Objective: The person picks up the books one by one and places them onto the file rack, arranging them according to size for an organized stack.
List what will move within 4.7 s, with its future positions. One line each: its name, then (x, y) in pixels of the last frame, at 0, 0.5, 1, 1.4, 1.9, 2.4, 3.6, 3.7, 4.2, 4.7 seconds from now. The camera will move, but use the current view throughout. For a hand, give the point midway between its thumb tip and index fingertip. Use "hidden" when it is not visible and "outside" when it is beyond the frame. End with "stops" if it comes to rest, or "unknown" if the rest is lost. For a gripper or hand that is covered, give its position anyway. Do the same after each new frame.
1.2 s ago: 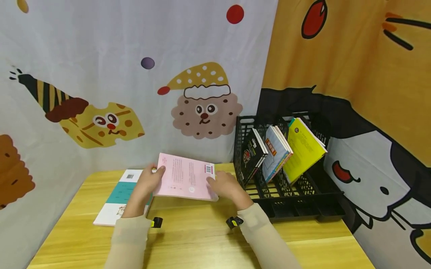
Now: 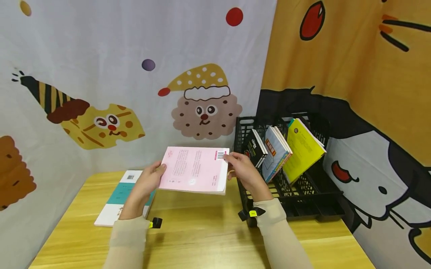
pink book: (195, 169) (189, 192) (191, 184) (191, 171) (191, 183) (202, 167) (254, 165) (274, 164) (321, 155) (364, 136)
left hand: (166, 164) (167, 169) (162, 165) (169, 164) (180, 167) (186, 168) (203, 181) (213, 186) (236, 193) (242, 193)
right hand: (223, 158) (211, 184) (210, 175) (211, 169) (204, 172) (214, 157) (269, 151) (291, 148) (349, 140) (416, 136)

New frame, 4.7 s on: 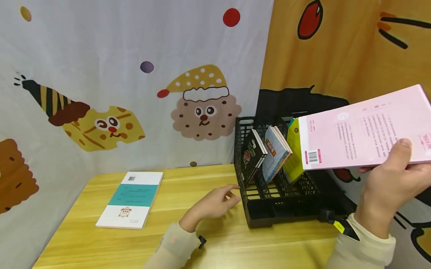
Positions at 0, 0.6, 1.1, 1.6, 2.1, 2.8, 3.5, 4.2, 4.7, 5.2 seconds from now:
pink book: (364, 134) (378, 127) (335, 138) (324, 146) (319, 151) stops
left hand: (242, 194) (245, 196) (246, 197) (247, 197) (247, 197) (247, 197) (240, 195) (217, 187) (186, 188) (151, 186)
right hand: (416, 134) (405, 130) (351, 141) (336, 150) (323, 155) (316, 158) (325, 144) (219, 183) (187, 198) (161, 206)

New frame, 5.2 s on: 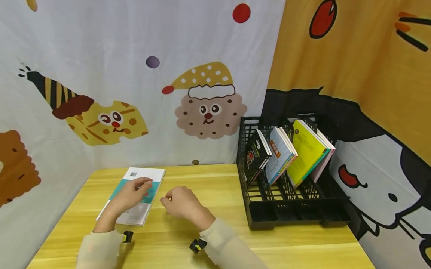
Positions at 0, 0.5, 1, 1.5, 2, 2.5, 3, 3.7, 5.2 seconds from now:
white and teal book: (133, 194) (133, 194) (134, 193) (141, 193) (148, 187) (166, 185) (177, 170) (174, 190) (173, 172)
left hand: (153, 183) (126, 183) (116, 194) (122, 201) (132, 185) (152, 181) (156, 178) (149, 179) (149, 175)
right hand: (162, 204) (158, 205) (161, 211) (167, 209) (171, 199) (186, 183) (196, 170) (199, 178) (203, 166)

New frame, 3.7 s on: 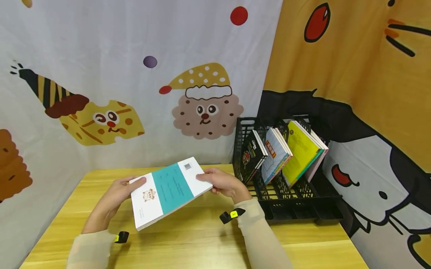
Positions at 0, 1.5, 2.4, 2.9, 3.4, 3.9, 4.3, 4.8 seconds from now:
white and teal book: (171, 190) (170, 172) (171, 170) (172, 184) (180, 174) (180, 178) (187, 174) (201, 178)
left hand: (146, 179) (145, 175) (152, 176) (155, 173) (158, 179) (158, 177) (165, 182) (172, 185)
right hand: (196, 178) (200, 166) (191, 172) (189, 174) (198, 163) (194, 168) (200, 163) (212, 166)

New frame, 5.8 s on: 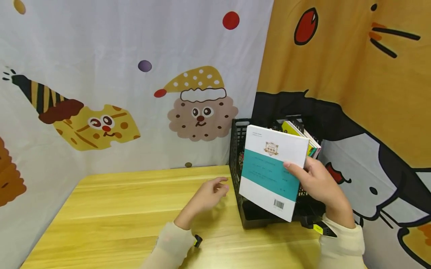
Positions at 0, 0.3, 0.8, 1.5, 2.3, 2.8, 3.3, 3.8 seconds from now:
white and teal book: (272, 173) (303, 173) (327, 170) (348, 163) (324, 155) (318, 151) stops
left hand: (230, 183) (243, 186) stops
right hand: (285, 160) (320, 160) (347, 159) (368, 159) (335, 157) (319, 160) (315, 164) (313, 165)

